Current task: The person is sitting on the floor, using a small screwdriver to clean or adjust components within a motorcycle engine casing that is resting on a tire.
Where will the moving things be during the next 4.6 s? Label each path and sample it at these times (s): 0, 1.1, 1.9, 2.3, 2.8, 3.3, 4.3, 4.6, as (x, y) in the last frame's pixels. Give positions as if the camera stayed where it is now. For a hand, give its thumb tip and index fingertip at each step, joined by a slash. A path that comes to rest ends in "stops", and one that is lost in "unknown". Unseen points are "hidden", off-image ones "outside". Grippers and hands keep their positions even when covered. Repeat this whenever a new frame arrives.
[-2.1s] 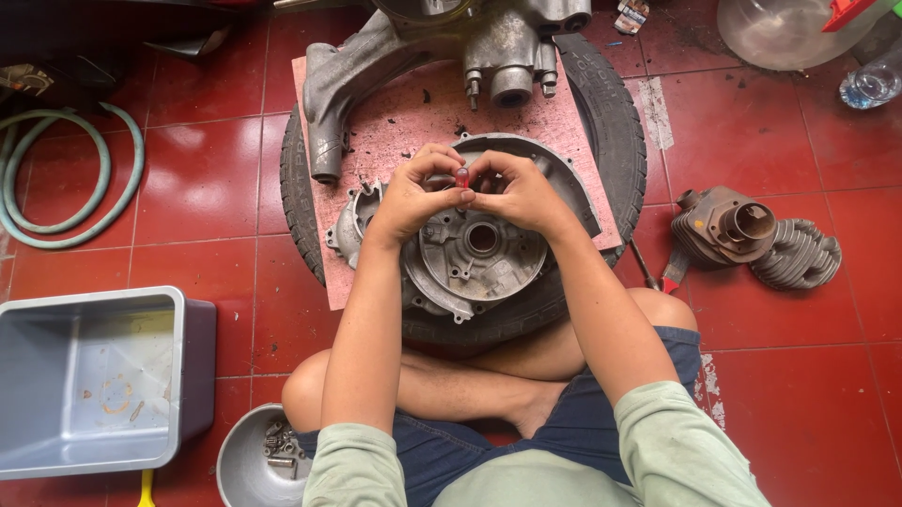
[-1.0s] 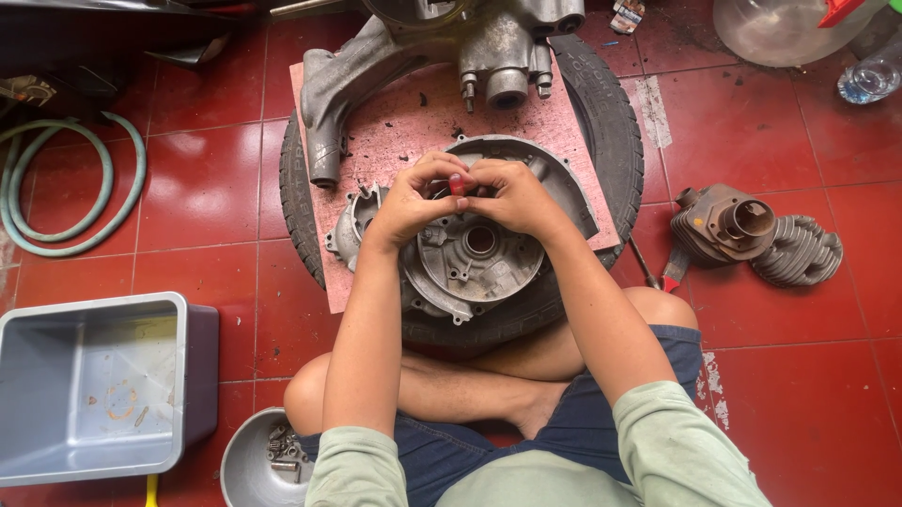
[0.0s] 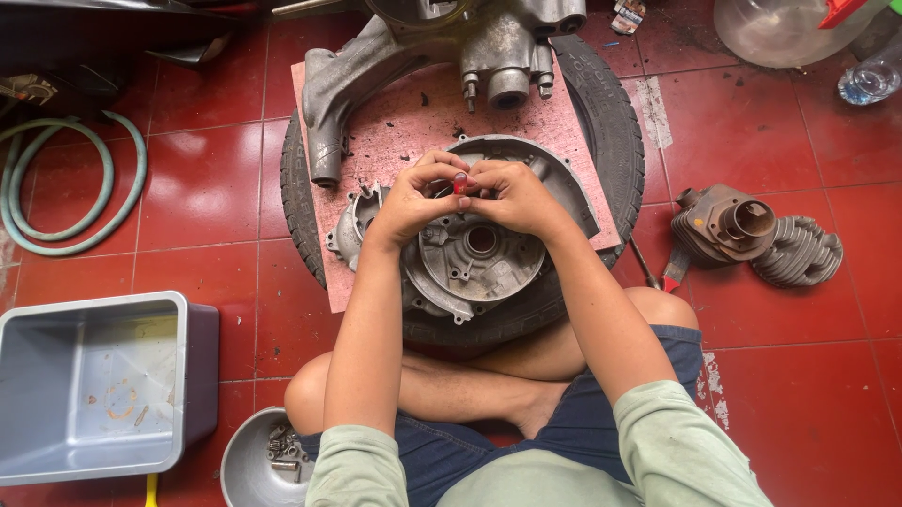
small red-handled screwdriver: (459, 184) (462, 183) (464, 181) (461, 182) (462, 182) (461, 182) (482, 162) (527, 168)
left hand: (472, 204)/(468, 181) (471, 202)/(468, 180) (472, 203)/(469, 179) (473, 202)/(468, 179) (473, 202)/(467, 180) (473, 202)/(467, 180) (474, 206)/(472, 164) (482, 193)/(484, 165)
right hand: (454, 205)/(461, 202) (455, 208)/(465, 196) (459, 204)/(463, 199) (457, 203)/(466, 196) (456, 202)/(462, 199) (456, 203)/(463, 199) (461, 189)/(466, 190) (516, 205)/(519, 196)

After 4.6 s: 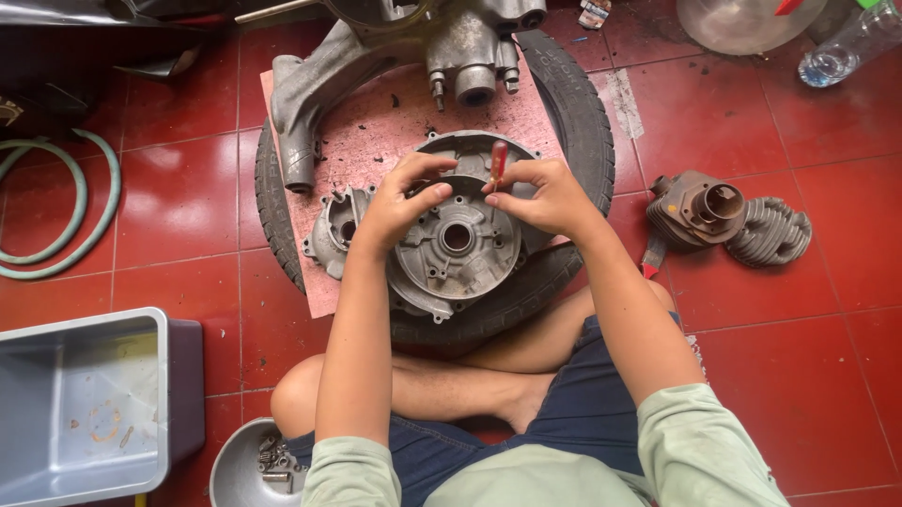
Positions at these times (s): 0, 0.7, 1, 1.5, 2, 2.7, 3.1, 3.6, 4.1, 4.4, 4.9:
small red-handled screwdriver: (498, 165) (501, 215) stops
left hand: (453, 192)/(455, 163) (509, 233)/(511, 201) (501, 222)/(506, 196) (509, 232)/(511, 196) (502, 227)/(508, 202) (507, 231)/(504, 206) stops
right hand: (489, 202)/(492, 193) (490, 235)/(500, 225) stops

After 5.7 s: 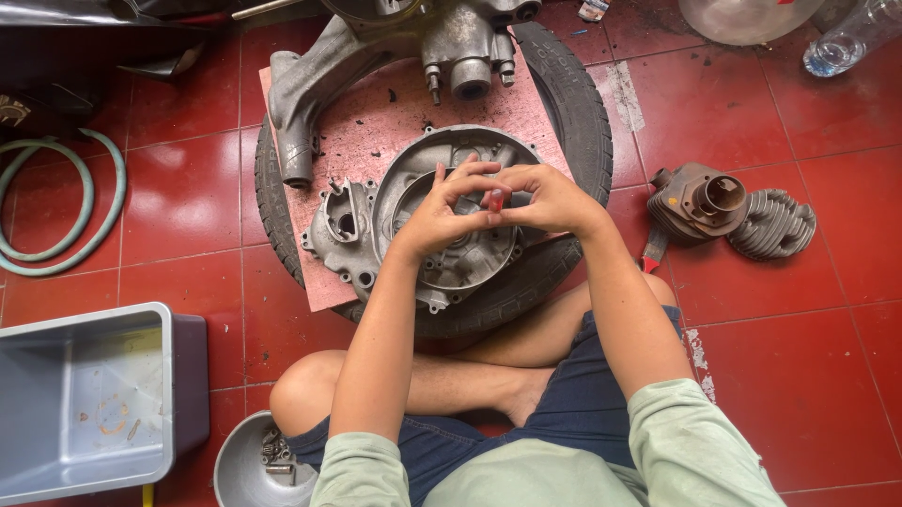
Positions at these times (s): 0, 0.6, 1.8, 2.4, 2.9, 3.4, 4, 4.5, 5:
small red-handled screwdriver: (495, 201) (495, 203) (494, 203) (497, 204) (497, 201) (450, 221) (434, 241) (436, 256) (437, 255)
left hand: (503, 223)/(504, 193) (504, 225)/(500, 203) (503, 225)/(499, 202) (504, 226)/(504, 199) (498, 216)/(497, 185) (437, 253)/(443, 220) (442, 258)/(448, 231) (453, 276)/(447, 254) (452, 276)/(448, 251)
right hand: (488, 224)/(496, 214) (489, 226)/(493, 209) (489, 227)/(498, 213) (490, 225)/(497, 218) (493, 225)/(500, 219) (443, 246)/(444, 245) (429, 259)/(436, 259) (435, 271)/(450, 260) (435, 270)/(449, 261)

